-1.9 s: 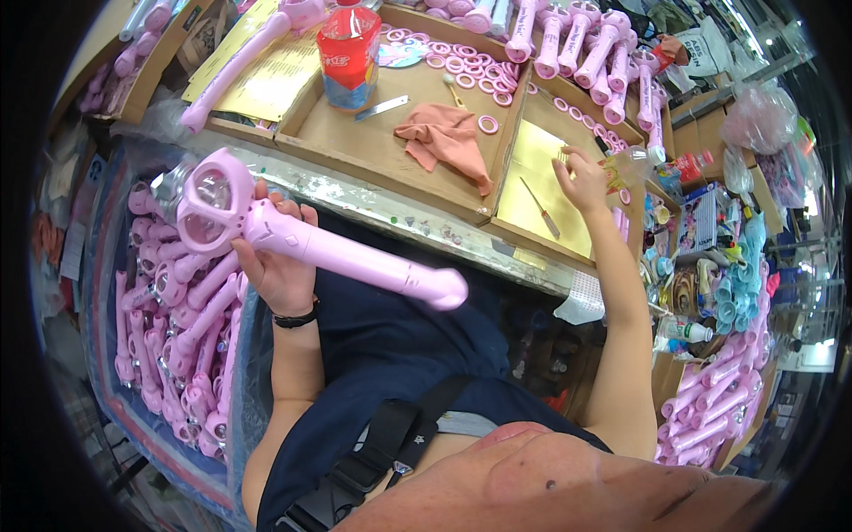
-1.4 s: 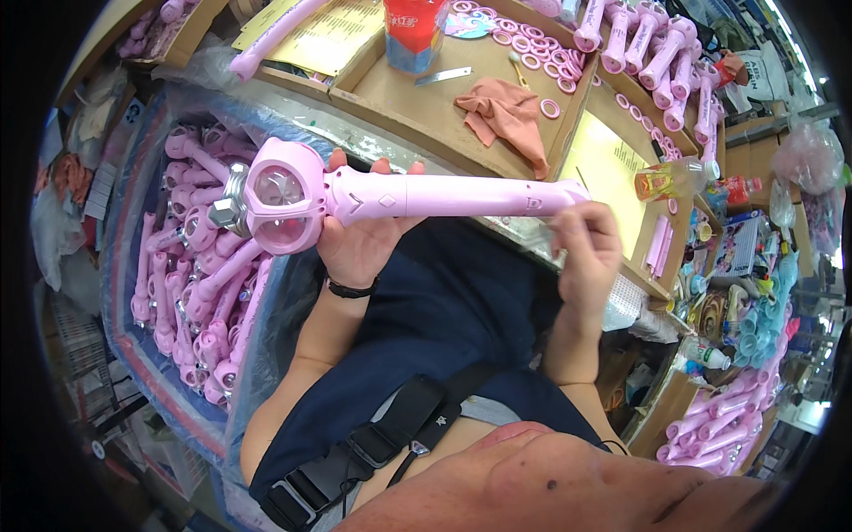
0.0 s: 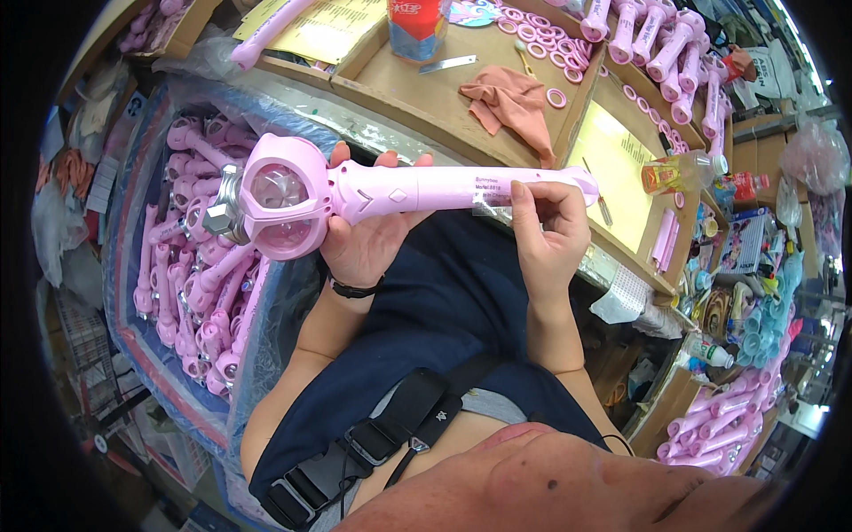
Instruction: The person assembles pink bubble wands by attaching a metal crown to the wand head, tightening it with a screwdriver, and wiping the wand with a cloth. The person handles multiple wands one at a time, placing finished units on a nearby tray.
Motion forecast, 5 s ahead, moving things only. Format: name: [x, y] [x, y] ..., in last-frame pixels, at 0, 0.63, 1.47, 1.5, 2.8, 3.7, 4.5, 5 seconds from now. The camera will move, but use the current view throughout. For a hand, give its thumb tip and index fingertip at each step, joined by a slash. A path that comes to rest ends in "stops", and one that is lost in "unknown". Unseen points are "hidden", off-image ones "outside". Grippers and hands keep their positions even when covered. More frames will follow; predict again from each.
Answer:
pink bubble wand: [393, 192] [408, 201] [435, 103] [432, 102] [432, 175] [405, 164] [475, 131] [675, 24]
clear printed label sticker: [493, 192] [479, 190] [449, 181] [448, 184] [440, 235] hidden hidden hidden
left hand: [323, 228]/[343, 143] [337, 262]/[338, 161] [416, 131]/[434, 103] [416, 125]/[452, 109] [339, 99]/[403, 72] [328, 106]/[390, 93] [435, 143]/[449, 110] [462, 267]/[468, 240]
right hand: [513, 190]/[525, 192] [481, 197]/[524, 183] [436, 244]/[459, 213] [432, 252]/[450, 220] [482, 312]/[450, 287] [494, 246]/[440, 256] [484, 277]/[485, 242] [650, 47]/[653, 54]

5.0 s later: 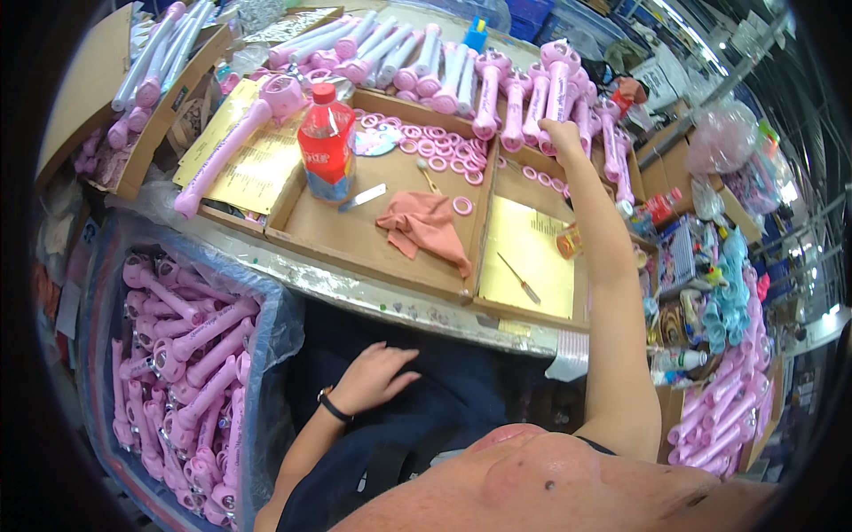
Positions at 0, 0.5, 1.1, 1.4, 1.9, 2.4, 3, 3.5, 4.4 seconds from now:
pink bubble wand: [558, 90] [522, 79] [524, 98] [524, 98] [524, 98] hidden hidden hidden hidden
pink bubble wand: [204, 332] [204, 332] [204, 332] [207, 331] [182, 388] [403, 291] [420, 278] [439, 279] [300, 324]
salmon-colored cloth: [423, 226] [423, 226] [423, 226] [423, 226] [416, 231] [485, 189] [401, 292] [424, 271] [428, 376]
left hand: [415, 378]/[414, 354] [371, 394]/[363, 375] [191, 355]/[203, 351] [205, 315]/[211, 310] [242, 422]/[233, 408] [420, 362]/[408, 315] [426, 358]/[401, 311] [344, 357]/[346, 318] [222, 321]/[263, 280]
right hand: [539, 122]/[543, 127] [498, 103]/[517, 97] [512, 122]/[513, 114] [472, 193]/[469, 184] [413, 209]/[411, 194] [502, 139]/[494, 138] [407, 272]/[402, 262] [433, 252]/[418, 245] [438, 357]/[427, 340]

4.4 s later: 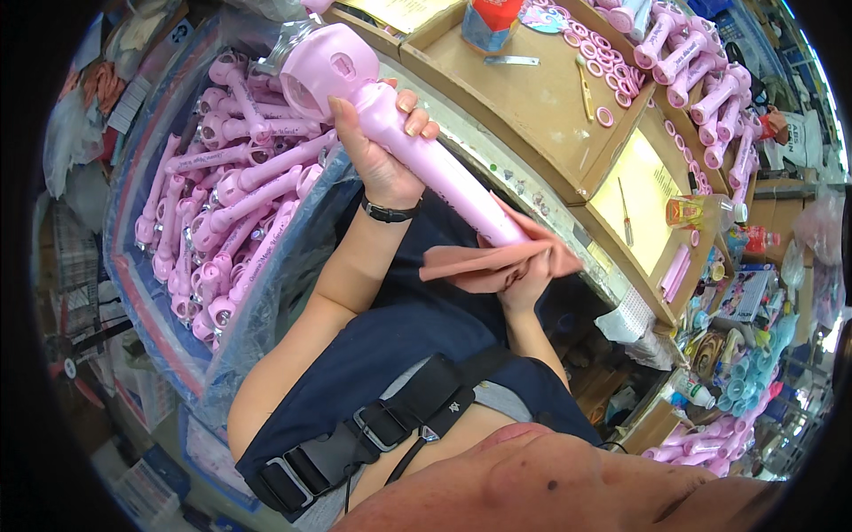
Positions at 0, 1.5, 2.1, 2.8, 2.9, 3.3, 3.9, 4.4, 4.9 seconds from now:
pink bubble wand: [406, 144] [483, 189] [521, 208] [512, 216] stops
salmon-colored cloth: [503, 259] [539, 238] [591, 159] stops
small metal scraper blade: hidden hidden [582, 243] [504, 291] [520, 274] [523, 273] [516, 277] [525, 275] [500, 295]
left hand: [320, 106]/[389, 81] [461, 64]/[523, 100] [525, 145]/[563, 183] [512, 141]/[562, 175] stops
right hand: [527, 243]/[521, 222] [575, 221]/[562, 195] [576, 268]/[593, 255] [512, 294]/[527, 289] [516, 290]/[531, 285] [520, 291]/[535, 286] [516, 292]/[531, 289] [526, 284]/[542, 284] [517, 289]/[532, 289]

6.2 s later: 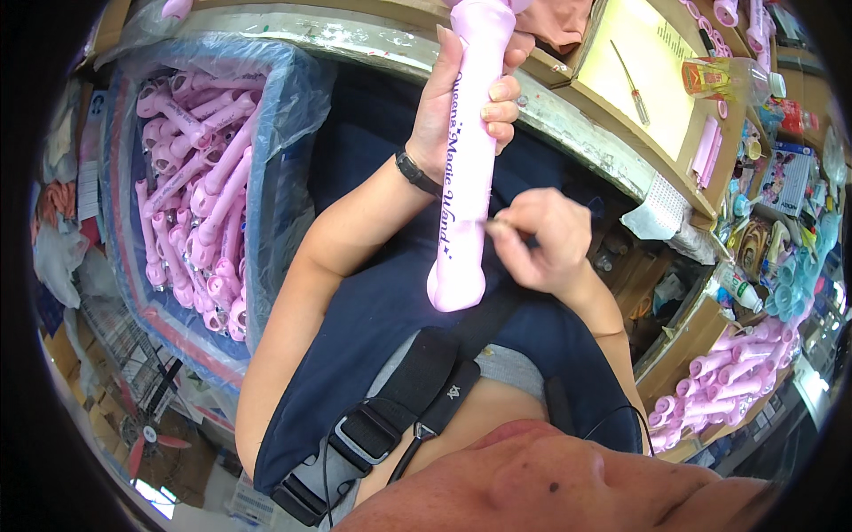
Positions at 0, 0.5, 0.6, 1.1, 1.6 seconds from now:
pink bubble wand: [473, 126] [470, 126] [471, 126] [472, 128] [489, 141]
small metal scraper blade: [479, 222] [499, 190] [476, 232] [494, 207] [523, 207]
left hand: [433, 31]/[517, 59] [433, 33]/[518, 58] [433, 32]/[519, 58] [437, 31]/[525, 60] [477, 35]/[532, 70]
right hand: [492, 225]/[509, 221] [499, 212]/[517, 210] [497, 220]/[514, 218] [503, 211]/[518, 211] [538, 209]/[551, 205]

